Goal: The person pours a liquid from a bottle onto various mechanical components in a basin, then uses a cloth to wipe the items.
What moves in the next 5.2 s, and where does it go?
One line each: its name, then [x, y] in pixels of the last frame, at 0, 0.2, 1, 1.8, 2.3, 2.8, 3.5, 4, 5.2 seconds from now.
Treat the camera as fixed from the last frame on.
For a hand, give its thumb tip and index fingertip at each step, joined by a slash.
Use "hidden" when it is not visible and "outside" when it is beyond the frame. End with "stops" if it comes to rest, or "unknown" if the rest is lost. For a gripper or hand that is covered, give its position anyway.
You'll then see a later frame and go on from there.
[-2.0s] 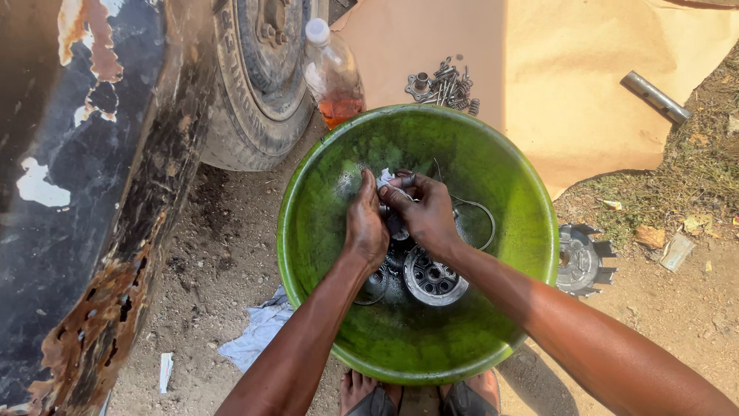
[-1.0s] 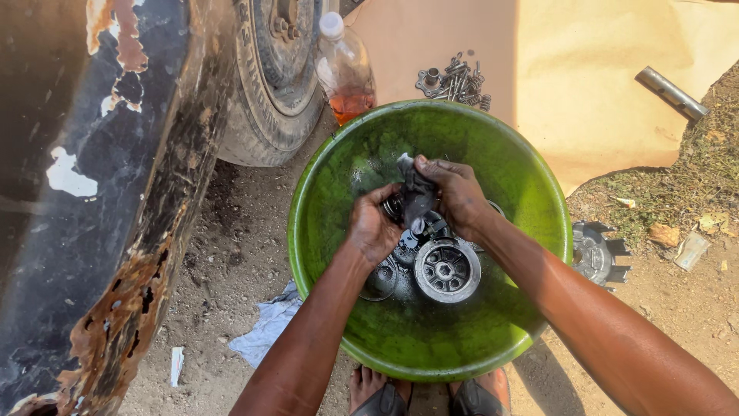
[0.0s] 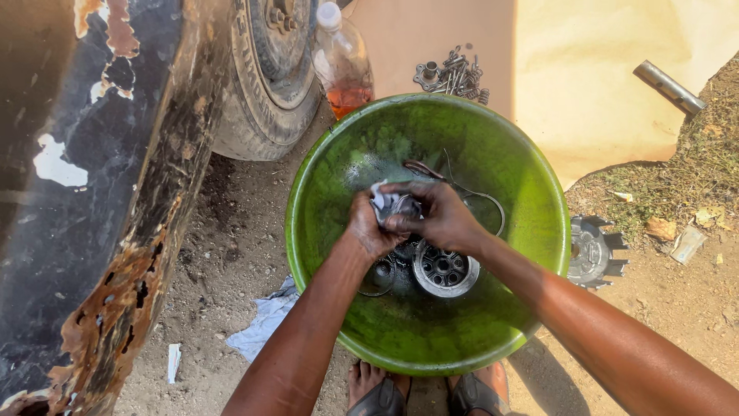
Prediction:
small oil-stained grey cloth: [394, 206] [397, 212] [404, 204] [410, 203] [416, 221] [417, 205] [423, 184] [422, 185] [419, 189]
grooved cylindrical metal part: hidden hidden [394, 224] [389, 210] [390, 206] [391, 202] [406, 212] [398, 200] [396, 207]
left hand: [375, 187]/[399, 194] [378, 185]/[402, 202] [391, 204]/[407, 203] [384, 181]/[398, 193] [400, 192]/[390, 199] [379, 182]/[391, 203] [398, 189]/[398, 208] [390, 183]/[392, 202] [390, 187]/[391, 204]
right hand: [393, 225]/[387, 190] [398, 233]/[387, 208] [398, 218]/[387, 199] [405, 180]/[401, 192] [405, 183]/[396, 200] [403, 212]/[408, 200] [408, 190]/[407, 181] [412, 187]/[405, 174] [404, 202]/[403, 190]

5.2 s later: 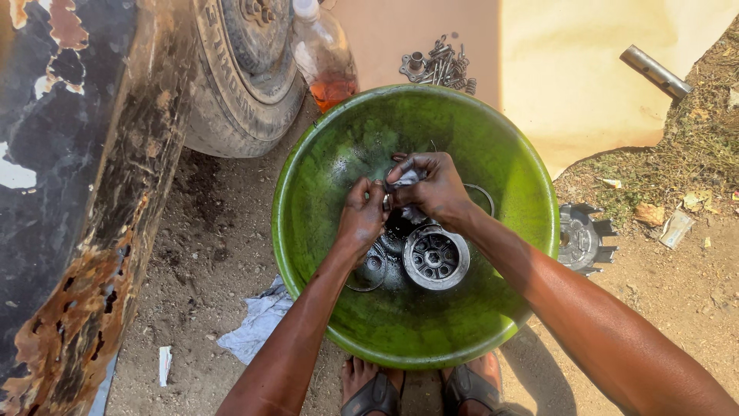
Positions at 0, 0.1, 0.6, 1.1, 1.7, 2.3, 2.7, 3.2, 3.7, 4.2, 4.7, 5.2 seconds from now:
small oil-stained grey cloth: [408, 181] [409, 182] [413, 187] [400, 172] [399, 190] [390, 214] [376, 191] [391, 201] [382, 205] [380, 217] [385, 197] [391, 186]
grooved cylindrical metal part: [387, 201] [386, 200] [391, 199] [382, 201] [343, 189] [343, 204] [368, 217] [363, 213] hidden hidden hidden [367, 214]
left hand: [379, 181]/[382, 198] [381, 180]/[384, 198] [386, 180]/[386, 191] [375, 182]/[392, 194] [340, 173]/[346, 181] [336, 184]/[344, 196] [363, 202]/[381, 202] [353, 189]/[370, 201] [358, 181]/[380, 200] [372, 183]/[380, 214] [369, 181]/[369, 216] [367, 179]/[386, 199]
right hand: [393, 196]/[392, 183] [393, 187]/[393, 174] [404, 180]/[398, 167] [390, 187]/[387, 165] [386, 202]/[389, 186] [401, 222]/[388, 209] [381, 197]/[378, 177] [401, 192]/[387, 191] [374, 230]/[374, 203] [362, 242]/[366, 215] [369, 219]/[379, 197] [371, 200]/[386, 201]

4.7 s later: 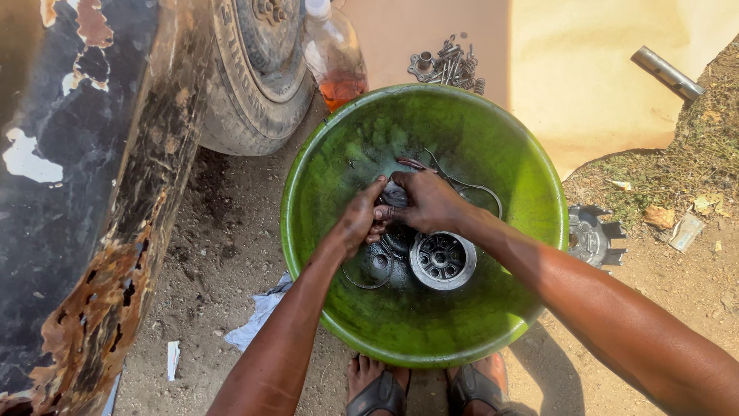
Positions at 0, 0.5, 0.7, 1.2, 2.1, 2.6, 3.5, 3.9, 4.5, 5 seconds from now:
small oil-stained grey cloth: [394, 195] [400, 185] [403, 181] [409, 187] [415, 200] [425, 199] [419, 187] [412, 196] [423, 180] [428, 182]
grooved cylindrical metal part: hidden [376, 212] [382, 211] [387, 216] [394, 203] [397, 200] hidden hidden [389, 174] [380, 189]
left hand: [377, 179]/[377, 214] [376, 177]/[395, 197] [380, 169]/[388, 199] [389, 175]/[393, 205] [385, 177]/[398, 201] [385, 174]/[399, 206] [399, 165]/[403, 198] [395, 176]/[400, 186] [382, 149]/[392, 173] [380, 189]/[398, 175]
right hand: [378, 216]/[388, 195] [380, 198]/[394, 199] [384, 202]/[392, 196] [388, 203]/[397, 206] [403, 219]/[399, 212] [418, 161]/[424, 201] [410, 187]/[419, 201] [403, 171]/[408, 196] [416, 190]/[416, 190] [421, 184]/[411, 174]

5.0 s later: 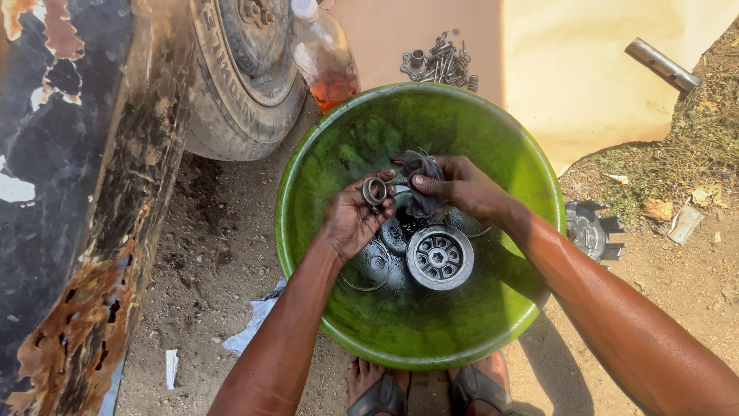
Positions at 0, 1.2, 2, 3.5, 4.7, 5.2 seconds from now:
small oil-stained grey cloth: [423, 183] [422, 175] [390, 185] [412, 184] [389, 207] [377, 202]
grooved cylindrical metal part: [374, 191] [373, 201] hidden [383, 219] [388, 259] [388, 259]
left hand: [374, 190]/[392, 176] [361, 181]/[382, 183] [376, 185]/[386, 189] [387, 224]/[387, 223] [335, 175]/[355, 181] [344, 169]/[384, 168]
right hand: [416, 184]/[405, 175] [412, 174]/[406, 160] [377, 187]/[389, 173] [429, 189]/[423, 177] [398, 208]/[389, 198] [368, 203]/[370, 186]

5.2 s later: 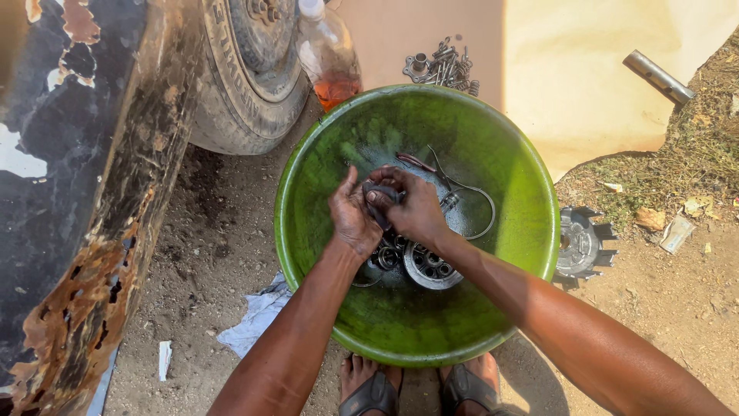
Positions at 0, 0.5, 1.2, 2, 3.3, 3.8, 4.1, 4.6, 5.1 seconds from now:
small oil-stained grey cloth: [380, 201] [380, 210] [387, 203] [392, 208] [392, 202] [396, 207] [396, 206] [394, 206] [395, 214]
left hand: [348, 167]/[387, 168] [346, 155]/[392, 161] [349, 141]/[405, 159] [364, 147]/[414, 170] [359, 156]/[401, 158] [346, 152]/[397, 169] [340, 158]/[382, 183] [345, 159]/[381, 187] [352, 160]/[375, 182]
right hand: [371, 201]/[373, 184] [372, 200]/[378, 197] [382, 208]/[385, 189] [384, 221]/[389, 198] [378, 215]/[373, 187] [381, 219]/[380, 199] [390, 218]/[381, 199] [390, 214]/[383, 198] [389, 226]/[379, 210]

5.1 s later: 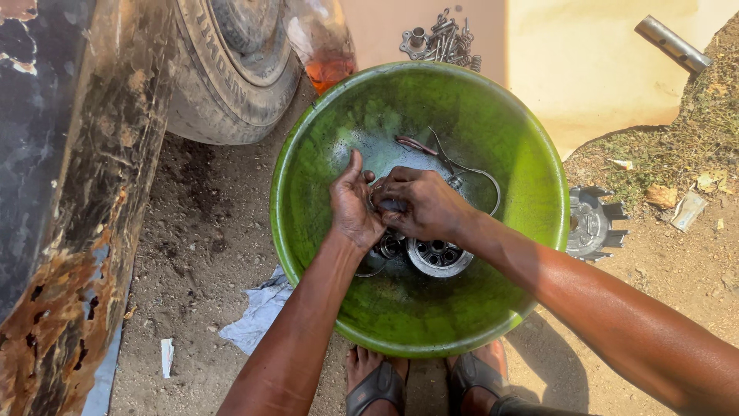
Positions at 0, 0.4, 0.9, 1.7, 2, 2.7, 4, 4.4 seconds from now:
small oil-stained grey cloth: [393, 205] [391, 200] [398, 197] [403, 190] [405, 187] [400, 193] [394, 199] [377, 208]
left hand: [346, 149]/[372, 172] [355, 158]/[372, 172] [373, 169]/[377, 177] [357, 156]/[397, 173] [354, 152]/[401, 168] [355, 154]/[408, 166] [344, 154]/[400, 161] [351, 149]/[400, 156]
right hand: [386, 218]/[376, 201] [393, 217]/[379, 200] [392, 205]/[388, 189] [393, 199]/[399, 171] [393, 201]/[394, 168] [393, 204]/[395, 178] [398, 206]/[397, 181] [382, 215]/[377, 196]

